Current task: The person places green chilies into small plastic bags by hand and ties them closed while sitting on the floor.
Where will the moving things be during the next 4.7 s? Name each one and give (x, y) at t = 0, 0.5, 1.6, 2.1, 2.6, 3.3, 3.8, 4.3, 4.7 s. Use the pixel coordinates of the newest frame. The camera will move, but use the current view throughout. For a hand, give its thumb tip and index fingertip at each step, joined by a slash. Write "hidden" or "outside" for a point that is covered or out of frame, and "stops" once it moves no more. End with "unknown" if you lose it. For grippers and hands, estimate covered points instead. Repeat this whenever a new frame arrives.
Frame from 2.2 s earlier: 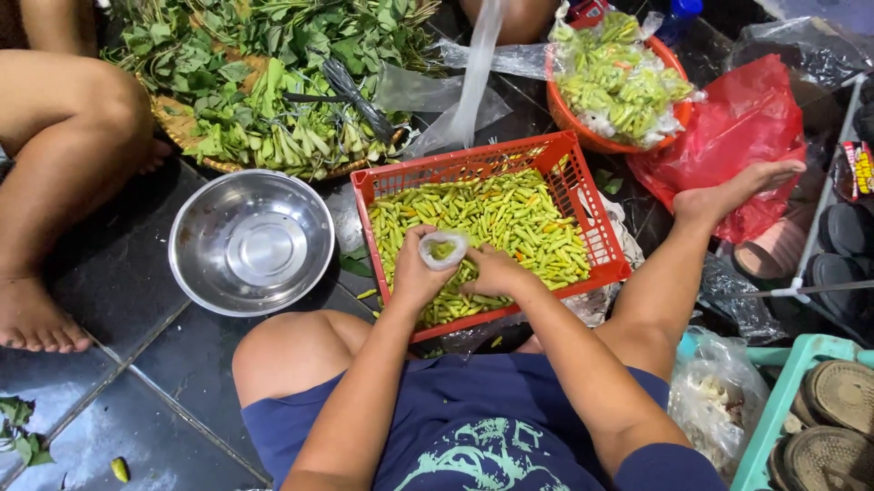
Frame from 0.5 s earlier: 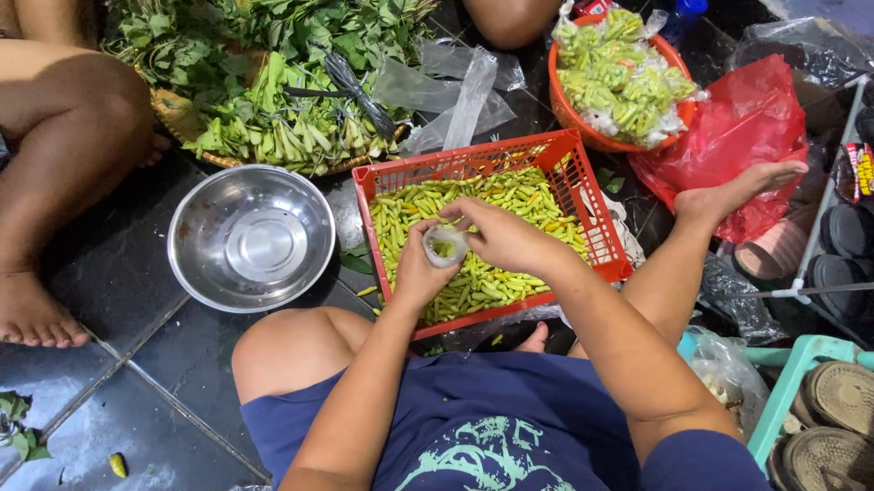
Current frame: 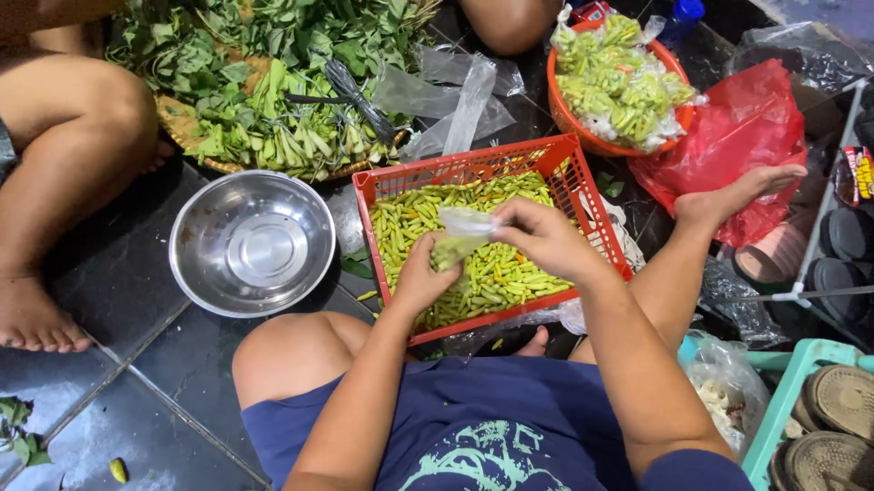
small clear plastic bag: (460, 235) (486, 255) (507, 281) (442, 252) (482, 286) (460, 293) (461, 301) (470, 287) (459, 299)
left hand: (460, 268)/(450, 245) (463, 288)/(459, 257) (433, 247)/(485, 275) (403, 248)/(451, 254) (461, 318)/(474, 262) (441, 263)/(404, 235) (459, 285)/(446, 237) (460, 281)/(451, 245) (450, 271)/(451, 269)
right hand: (497, 234)/(494, 230) (516, 236)/(510, 228) (456, 250)/(448, 254) (487, 273)/(475, 272) (455, 267)/(460, 266) (459, 278)/(452, 268) (465, 284)/(456, 248) (477, 268)/(480, 265) (468, 286)/(467, 276)

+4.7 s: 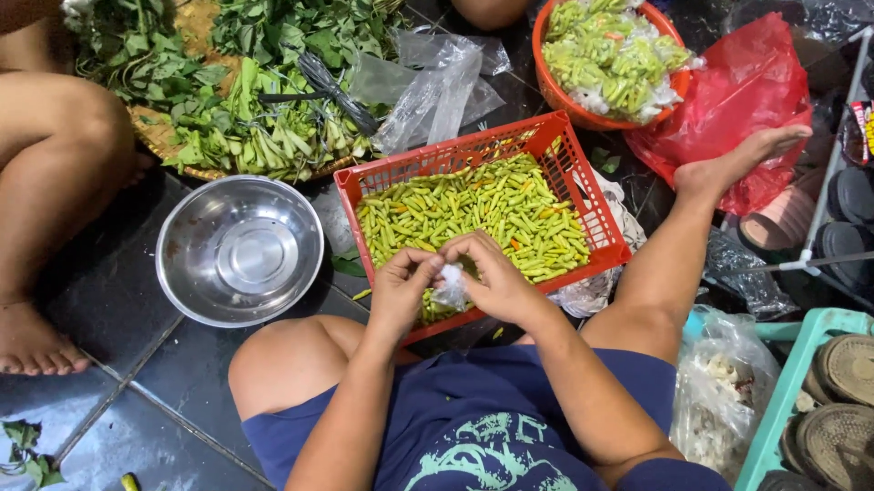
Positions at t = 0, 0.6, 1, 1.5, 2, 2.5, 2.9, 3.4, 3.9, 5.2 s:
small clear plastic bag: (448, 288) (455, 292) (456, 283) (461, 259) (598, 42) hidden hidden hidden hidden hidden
small clear plastic bag: hidden hidden hidden hidden hidden hidden (502, 317) (502, 317) (549, 331) (449, 259)
left hand: (437, 259)/(438, 257) (449, 275)/(449, 269) (442, 266)/(445, 268) (397, 241)/(394, 234) (339, 283)/(330, 258) (360, 260)/(342, 248) (373, 261)/(352, 244) (361, 253)/(347, 244) (355, 248)/(346, 241) (456, 292)/(452, 292)
right hand: (456, 274)/(452, 264) (463, 277)/(456, 270) (461, 299)/(455, 255) (465, 263)/(464, 242) (647, 44)/(637, 63) (511, 223)/(506, 209) (621, 248)/(625, 241) (559, 300)/(559, 300) (537, 329)/(530, 315) (479, 266)/(473, 273)

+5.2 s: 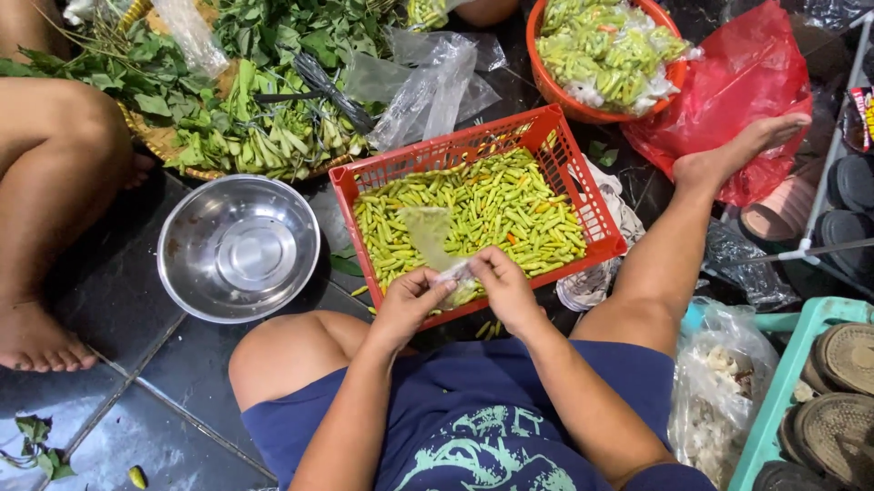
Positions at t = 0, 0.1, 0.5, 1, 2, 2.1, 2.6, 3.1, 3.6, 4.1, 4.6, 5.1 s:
small clear plastic bag: (440, 252) (453, 246) (465, 250) (467, 269) (456, 281) (453, 284) (451, 280) (416, 252) (414, 247) (416, 248) (420, 248) (410, 252)
handful of green chilies: hidden hidden hidden hidden hidden hidden hidden hidden hidden hidden (464, 213) (429, 231)
left hand: (451, 287)/(447, 287) (454, 286)/(448, 290) (445, 290)/(437, 277) (438, 290)/(441, 276) (439, 274)/(439, 268) (438, 275)/(435, 270) (455, 307)/(457, 255) (447, 259)/(414, 219) (445, 259)/(413, 223) (446, 263)/(417, 226) stops
right hand: (474, 261)/(468, 268) (483, 253)/(481, 258) (465, 268)/(466, 272) (463, 268)/(464, 281) (473, 290)/(461, 262) (456, 289)/(459, 248) (463, 292)/(466, 266) (456, 189)/(461, 176) (411, 241)/(418, 208) (436, 249)/(430, 227) (465, 225)/(453, 215) (431, 252)/(416, 219)

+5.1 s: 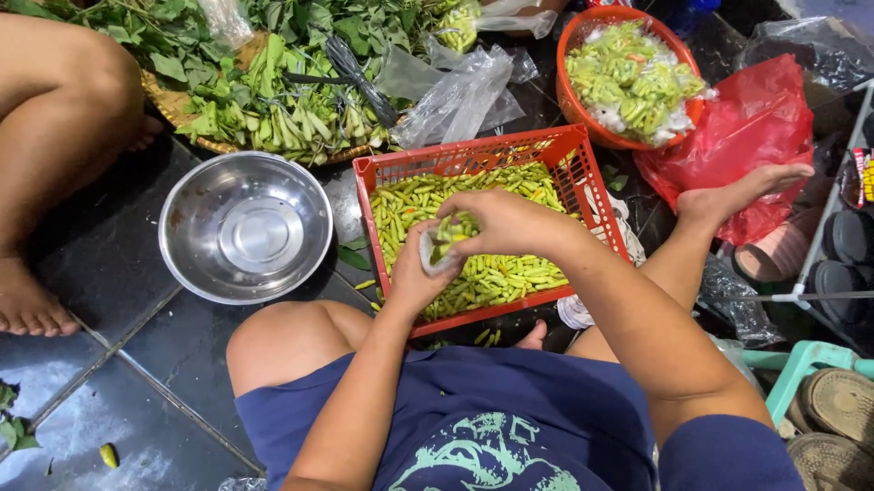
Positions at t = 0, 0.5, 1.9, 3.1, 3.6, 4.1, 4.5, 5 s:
small clear plastic bag: (437, 251) (443, 251) (448, 255) stops
handful of green chilies: hidden hidden hidden hidden (512, 243) (458, 247) (463, 246) hidden
left hand: (464, 263)/(439, 221) (471, 268)/(440, 221) (447, 256)/(444, 245) (437, 247)/(436, 245) (438, 246)/(436, 244) (437, 250)/(435, 242) (435, 244)/(436, 242) (433, 243)/(433, 241)
right hand: (457, 253)/(442, 218) (442, 214)/(450, 204) (461, 260)/(457, 248) (480, 279)/(481, 253) (511, 260)/(501, 237) (468, 261)/(457, 238) (473, 257)/(456, 239) (482, 266)/(462, 256)

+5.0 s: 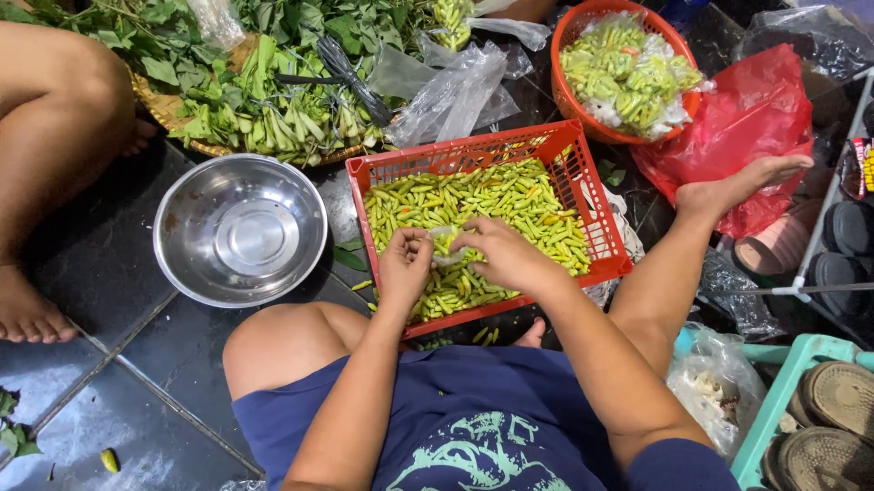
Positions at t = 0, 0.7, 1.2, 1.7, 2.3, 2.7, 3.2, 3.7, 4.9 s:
small clear plastic bag: (447, 248) (452, 236) (462, 241) (458, 259) (494, 217) (536, 218) (469, 262) (486, 284) (441, 295)
left hand: (427, 241)/(426, 239) (428, 238)/(417, 223) (468, 276)/(435, 218) (463, 281)/(444, 234) (473, 279)/(460, 253) (438, 256)/(441, 252) (416, 239)/(470, 252) (450, 315)/(460, 251) (432, 263)/(386, 230)
right hand: (475, 263)/(455, 253) (473, 225)/(472, 215) (481, 224)/(481, 211) (463, 273)/(447, 237) (543, 206)/(537, 177) (523, 195)/(504, 204) (471, 271)/(449, 297) (491, 237)/(459, 267) (461, 272)/(436, 279)

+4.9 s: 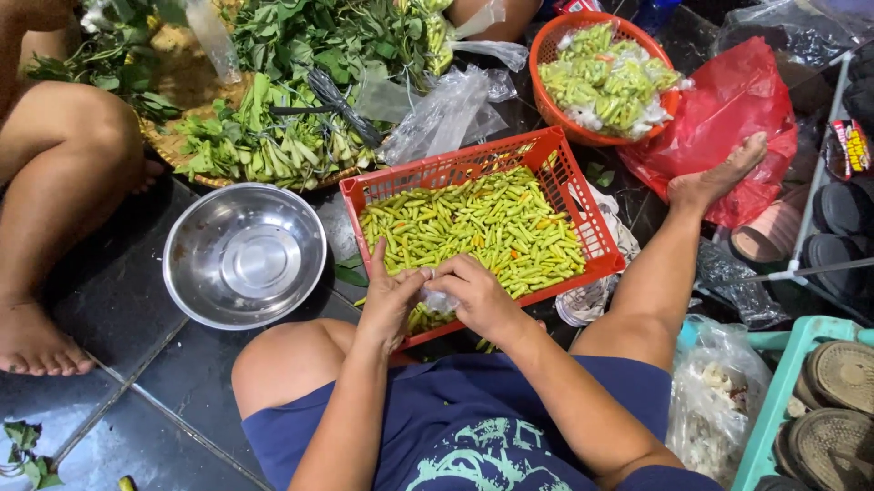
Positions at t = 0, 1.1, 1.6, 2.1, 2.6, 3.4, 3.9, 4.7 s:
small clear plastic bag: (434, 303) (434, 287) (451, 297) (447, 291) (518, 242) hidden hidden hidden
left hand: (425, 273)/(380, 244) (434, 276)/(430, 254) (441, 282)/(443, 273) (439, 283)/(441, 279) (418, 265)/(414, 247) (424, 270)/(422, 253) (440, 277)/(436, 263) (441, 279)/(439, 264)
right hand: (451, 278)/(426, 287) (436, 270)/(438, 266) (453, 279)/(456, 277) (444, 309)/(437, 275) (525, 226)/(511, 233) (666, 216)/(676, 208) (617, 238)/(617, 225) (388, 171)/(396, 166)

